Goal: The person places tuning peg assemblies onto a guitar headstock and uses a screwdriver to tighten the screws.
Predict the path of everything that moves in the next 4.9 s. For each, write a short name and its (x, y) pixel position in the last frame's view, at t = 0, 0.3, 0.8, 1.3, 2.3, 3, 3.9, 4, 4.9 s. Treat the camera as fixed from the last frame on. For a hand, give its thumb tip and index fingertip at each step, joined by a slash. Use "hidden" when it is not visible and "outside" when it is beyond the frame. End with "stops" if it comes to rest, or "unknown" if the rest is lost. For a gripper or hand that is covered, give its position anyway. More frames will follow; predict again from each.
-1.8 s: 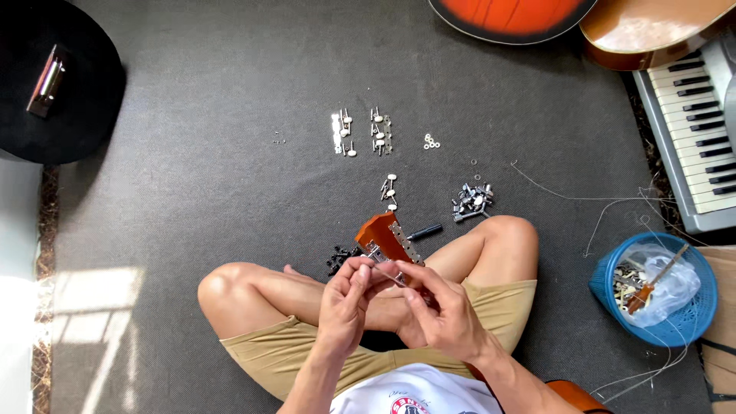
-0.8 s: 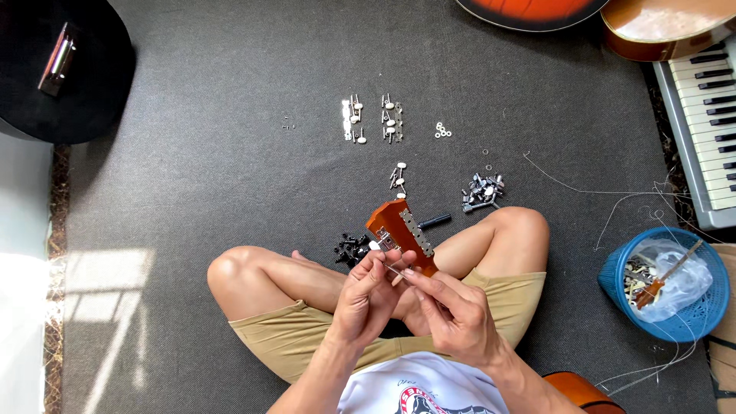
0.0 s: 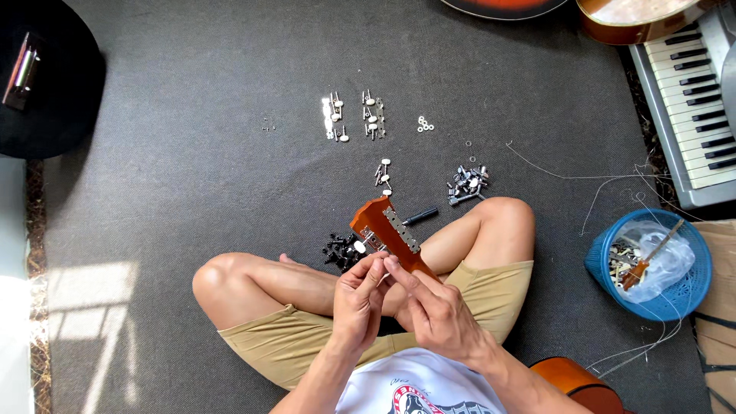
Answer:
small red-handled screwdriver: (408, 286) (410, 284) (423, 261) (417, 246) (407, 240) (405, 235) (400, 240) stops
tiny metal screw: (383, 259) (388, 257) (403, 237) (392, 227) (385, 224) (382, 224) (368, 225) stops
left hand: (379, 264)/(386, 256) (386, 265)/(391, 252) (408, 263)/(408, 238) (377, 276)/(383, 264) (413, 252)/(423, 245) (416, 236)/(421, 232) (406, 229)/(415, 227) (405, 230)/(414, 227) (400, 238)/(416, 243)
right hand: (413, 292)/(388, 262) (414, 289)/(391, 259) (430, 271)/(406, 235) (425, 256)/(398, 226) (414, 248)/(402, 239) (416, 250)/(403, 228) (410, 248)/(405, 240) (409, 249)/(412, 242) (409, 249)/(411, 242)

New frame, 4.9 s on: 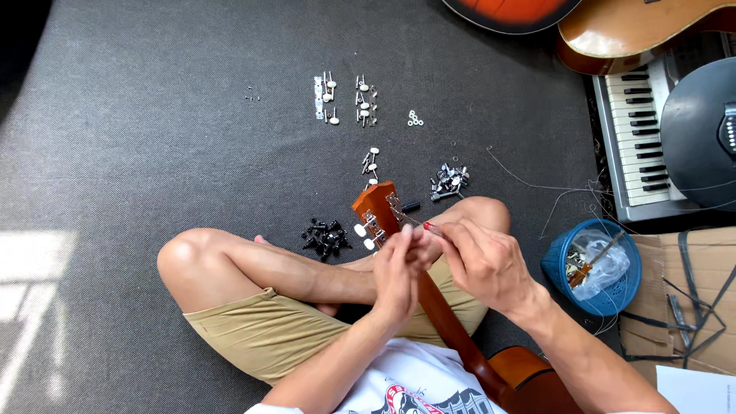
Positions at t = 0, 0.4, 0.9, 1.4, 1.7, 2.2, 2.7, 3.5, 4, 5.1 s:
small red-handled screwdriver: (428, 227) (429, 229) (418, 225) (422, 223) (423, 221) (422, 223) (421, 220) (416, 224) (414, 223) (407, 220)
left hand: (409, 227)/(422, 233) (388, 226)/(354, 193) (392, 215)/(367, 200) (394, 214)/(372, 203) (393, 215)/(378, 209) (395, 215)/(381, 210) stops
right hand: (437, 236)/(438, 229) (444, 237)/(434, 227) (432, 241)/(430, 234) (437, 238)/(432, 230) (431, 231)/(437, 229) (428, 232)/(431, 224) (425, 223)/(429, 217) (433, 241)/(417, 226) (430, 239)/(424, 233) (424, 238)/(418, 232)

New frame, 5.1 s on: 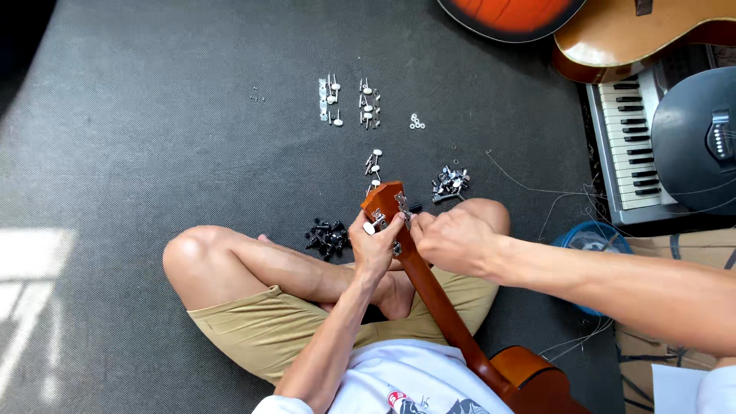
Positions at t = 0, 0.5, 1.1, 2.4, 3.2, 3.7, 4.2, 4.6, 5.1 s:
brown acoustic guitar: (452, 324) (454, 322) (459, 329) (444, 289) stops
small red-handled screwdriver: (416, 217) (422, 219) (428, 223) (508, 198) (508, 198) (498, 203) (493, 213) (448, 256) (451, 255)
tiny metal screw: hidden hidden hidden hidden hidden hidden (331, 220) (398, 243) (404, 240)
left hand: (403, 216)/(391, 210) (404, 214)/(393, 210) (406, 216)/(394, 213) (379, 180)/(377, 178) (380, 188)/(377, 188) (348, 208)/(343, 205) (326, 222)/(328, 214) (392, 242)/(396, 239) (404, 241)/(408, 240)
right hand: (433, 236)/(427, 230) (429, 221)/(420, 222) (434, 220)/(422, 217) (509, 195)/(505, 189) (509, 194)/(505, 189) (498, 202)/(496, 197) (490, 213)/(487, 201) (457, 269)/(444, 250) (462, 265)/(447, 248)

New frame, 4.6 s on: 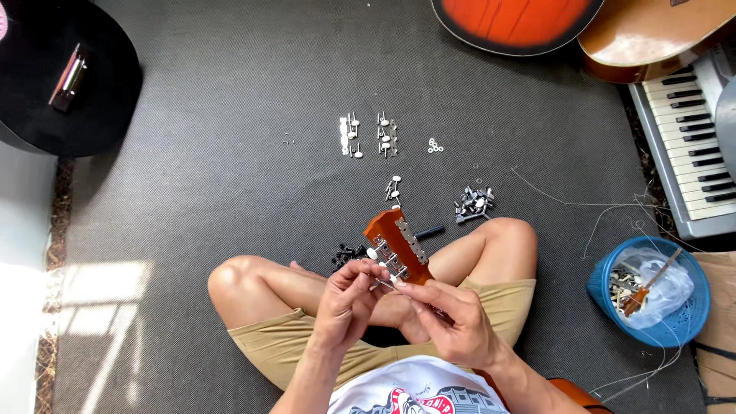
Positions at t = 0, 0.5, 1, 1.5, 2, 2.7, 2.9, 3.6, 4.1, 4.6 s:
small red-handled screwdriver: (404, 291) (407, 290) (405, 287) (414, 295) (435, 280) (431, 265) (431, 265) stops
tiny metal screw: (373, 277) (377, 274) (380, 270) (394, 270) (420, 256) (410, 249) (410, 249) (407, 248) (400, 245) (400, 245)
left hand: (367, 276)/(370, 273) (377, 276)/(382, 274) (375, 272)/(382, 267) (393, 279)/(398, 268) (418, 280)/(427, 271) (428, 284)/(437, 278) (428, 282)/(438, 278) (430, 258)/(438, 256) stops
right hand: (414, 303)/(398, 286) (418, 300)/(400, 284) (419, 293)/(397, 280) (423, 308)/(396, 271) (439, 286)/(421, 255) (436, 274)/(413, 252) (434, 272)/(412, 253) (425, 270)/(420, 248) (443, 267)/(436, 260) (436, 270)/(456, 275)

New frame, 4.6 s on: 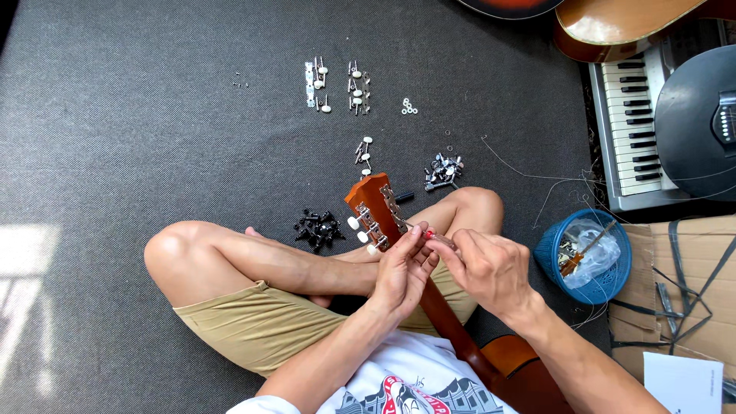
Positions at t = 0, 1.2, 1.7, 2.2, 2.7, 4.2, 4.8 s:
left hand: (417, 228)/(425, 224) (381, 235)/(335, 213) (397, 224)/(377, 213) (404, 221)/(386, 215) (402, 223)/(384, 220) stops
right hand: (438, 246)/(457, 252) (431, 243)/(432, 237) (441, 245)/(431, 233) (431, 241)/(436, 223) (431, 245)/(438, 241) (440, 244)/(437, 231) (433, 233)/(431, 222)

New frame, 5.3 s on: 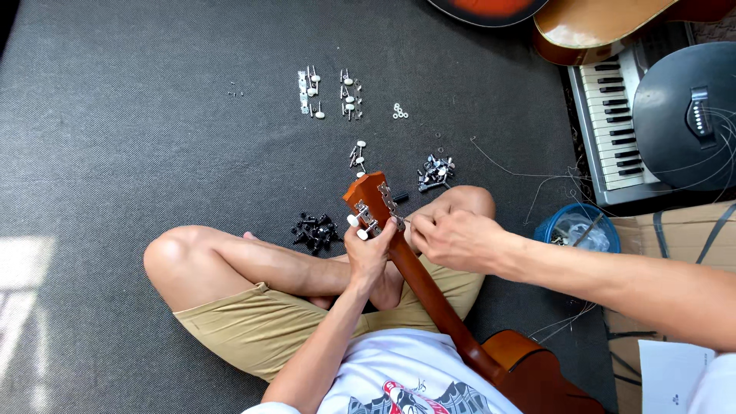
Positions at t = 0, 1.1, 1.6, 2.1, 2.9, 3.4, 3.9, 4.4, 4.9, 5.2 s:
brown acoustic guitar: (443, 313) (439, 311) (442, 312) (440, 312) (439, 310) (441, 311) (441, 310) (443, 310) (435, 290) (448, 290)
small red-handled screwdriver: (415, 227) (406, 223) (414, 221) (405, 223) (413, 223) (408, 227) (409, 224) (412, 223) (462, 191) (446, 187)
right hand: (431, 236)/(418, 225) (420, 236)/(412, 228) (421, 224)/(420, 228) (418, 239)/(413, 235) (420, 248)/(422, 241) (422, 243)/(414, 236) (416, 235)/(409, 230) (419, 234)/(410, 227) (458, 191)/(449, 173) (439, 185)/(436, 176)

